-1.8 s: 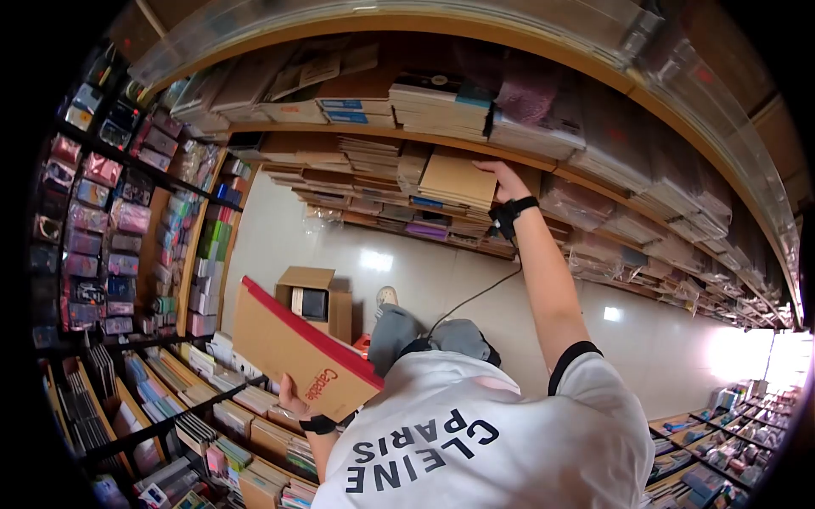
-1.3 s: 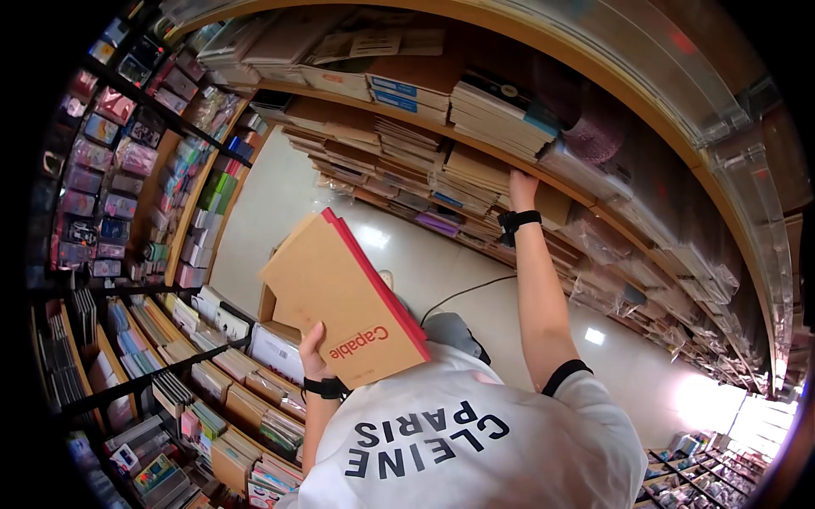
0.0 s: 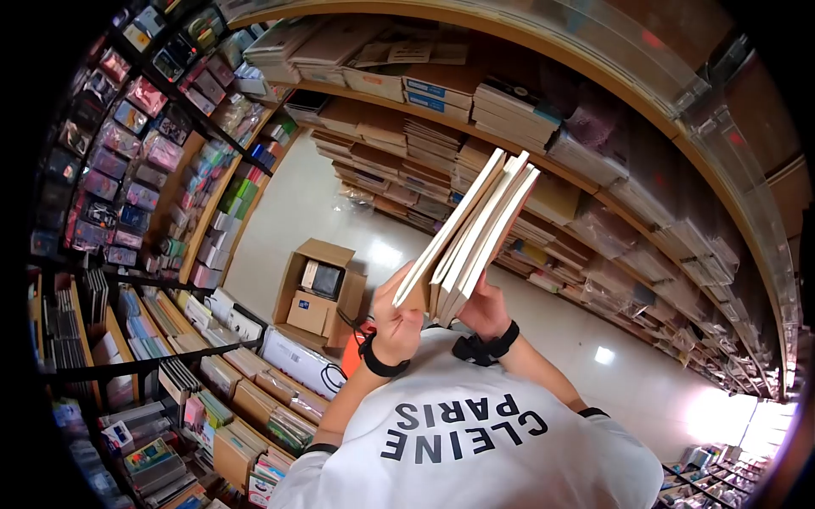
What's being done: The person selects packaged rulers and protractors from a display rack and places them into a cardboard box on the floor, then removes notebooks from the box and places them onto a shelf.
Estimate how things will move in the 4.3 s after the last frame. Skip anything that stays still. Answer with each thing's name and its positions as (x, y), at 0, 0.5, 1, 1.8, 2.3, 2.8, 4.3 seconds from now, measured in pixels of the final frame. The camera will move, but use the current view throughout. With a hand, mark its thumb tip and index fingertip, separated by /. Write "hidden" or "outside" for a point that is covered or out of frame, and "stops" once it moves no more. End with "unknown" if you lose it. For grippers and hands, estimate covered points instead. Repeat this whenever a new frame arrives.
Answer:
stack of red-spined Capable notebooks: (481, 238) (484, 250) (447, 241) (371, 231) (363, 187) (353, 181) (381, 210)
kraft math notebook with dark blue label: (448, 229) (344, 198) (366, 226) hidden hidden hidden (298, 235)
left hand: (416, 304)/(425, 277) (282, 216)/(292, 204) (321, 208)/(350, 222) (369, 221)/(378, 221) (359, 183)/(369, 182) (337, 167)/(353, 176) (284, 242)/(285, 228)
right hand: (484, 275)/(455, 257) (514, 285)/(503, 261) (501, 245)/(516, 209) (396, 215)/(395, 189) (417, 177)/(453, 145) (392, 228)/(395, 226) (393, 237)/(392, 233)

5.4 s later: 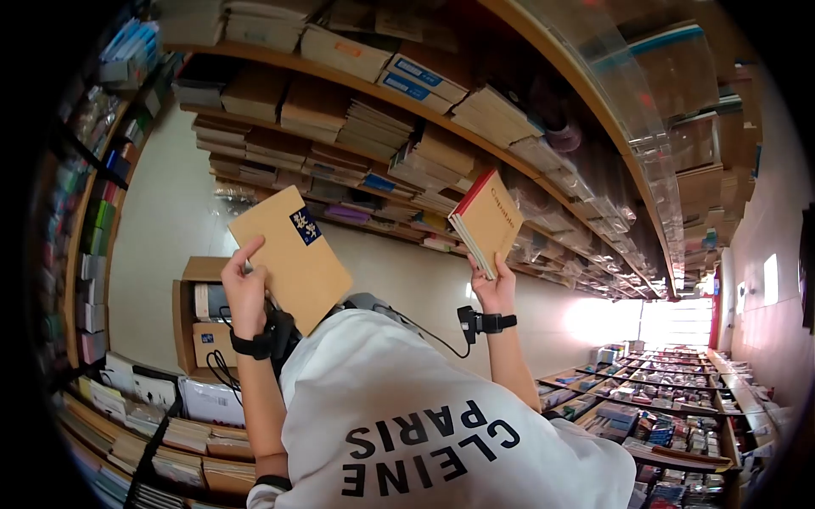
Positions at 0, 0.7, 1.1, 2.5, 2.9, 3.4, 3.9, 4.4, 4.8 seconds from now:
stack of red-spined Capable notebooks: (488, 221) (494, 195) (471, 165) (493, 144) hidden hidden hidden hidden hidden
kraft math notebook with dark blue label: (292, 258) (275, 256) (273, 254) (413, 175) (492, 223) (568, 323) (664, 307) (704, 239) (696, 216)
left hand: (263, 272)/(262, 242) (237, 271)/(235, 240) (238, 270)/(233, 236) (389, 179)/(379, 127) (470, 246)/(471, 237) (561, 320)/(558, 316) (665, 287)/(670, 289) (703, 230)/(706, 230) (692, 215)/(688, 213)
right hand: (497, 255)/(487, 246) (498, 219)/(498, 209) (493, 179)/(491, 169) (450, 222)/(431, 211) (500, 278)/(493, 271) (569, 340)/(568, 339) (660, 318)/(666, 317) (701, 243)/(703, 243) (691, 228)/(694, 225)

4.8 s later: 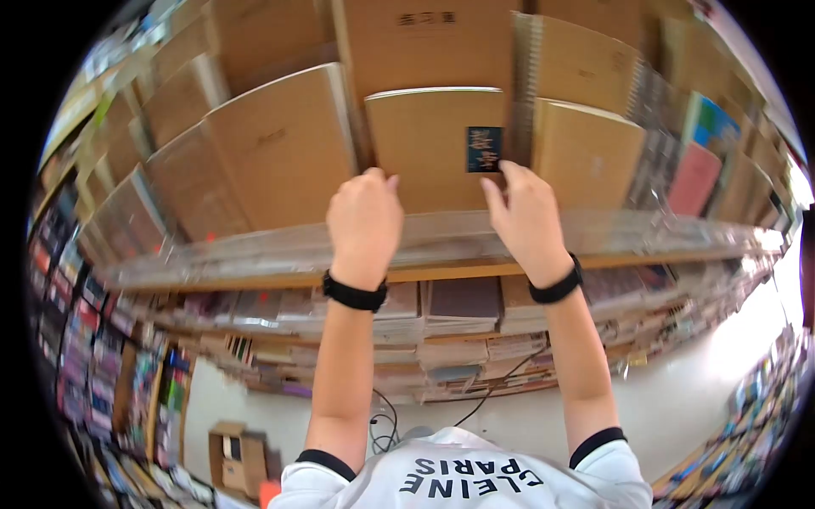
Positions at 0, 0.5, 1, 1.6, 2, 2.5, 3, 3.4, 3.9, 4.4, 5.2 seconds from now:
kraft math notebook with dark blue label: (436, 153) hidden hidden hidden hidden hidden hidden hidden hidden (373, 184) (373, 184)
kraft math notebook with dark blue label: hidden (234, 474) (234, 474) (234, 474) (234, 474) (232, 476) (188, 450) (185, 441) (178, 416) (282, 457) (443, 396)
kraft math notebook with dark blue label: hidden hidden hidden hidden hidden hidden hidden hidden hidden (260, 414) (386, 367)
kraft math notebook with dark blue label: hidden hidden hidden hidden hidden hidden hidden hidden hidden (256, 408) (357, 343)
kraft math notebook with dark blue label: hidden hidden hidden hidden hidden hidden hidden hidden hidden (253, 402) (351, 332)
left hand: (391, 180)/(379, 191) (311, 426)/(297, 381) (253, 492)/(249, 489) (205, 473)/(210, 476) (212, 477)/(215, 477) (235, 481)/(237, 483) (188, 458)/(192, 460) (126, 407)/(127, 402) (160, 406)/(169, 396) (252, 425)/(273, 428) (372, 389)/(375, 366)
right hand: (494, 183)/(505, 164) (296, 435)/(280, 406) (181, 433)/(181, 442) (171, 417)/(173, 421) (205, 450)/(207, 452) (230, 476)/(231, 474) (181, 446)/(182, 445) (123, 395)/(125, 385) (158, 432)/(168, 431) (292, 478)/(302, 484) (490, 382)/(490, 366)

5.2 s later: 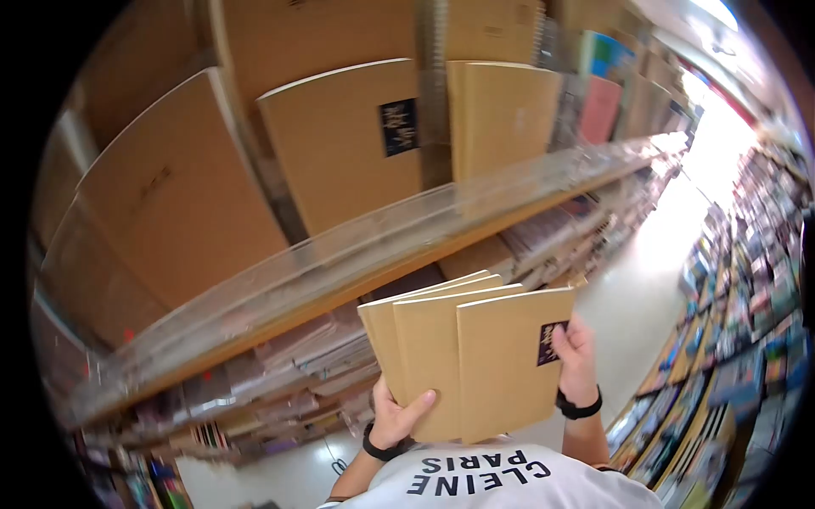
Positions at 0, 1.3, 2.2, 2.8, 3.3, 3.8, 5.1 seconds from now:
kraft math notebook with dark blue label: (513, 363) (343, 170) hidden hidden hidden hidden hidden
kraft math notebook with dark blue label: (430, 363) (374, 364) (357, 118) (360, 160) (360, 160) hidden hidden
kraft math notebook with dark blue label: (387, 350) (307, 396) (351, 381) (359, 382) (360, 305) (337, 158) hidden
kraft math notebook with dark blue label: (374, 341) hidden hidden hidden (346, 403) (357, 375) (355, 153)
left hand: (431, 394)/(418, 367) (366, 414)/(337, 397) (344, 418)/(333, 402) (356, 421)/(337, 406) (330, 422)/(326, 397) (336, 417)/(334, 392) (307, 209)/(283, 213)
right hand: (553, 328)/(542, 314) (408, 333)/(415, 289) (424, 119)/(428, 109) (423, 238)/(445, 206) (434, 279)/(444, 276) (399, 147)/(406, 153) (415, 151)/(435, 153)

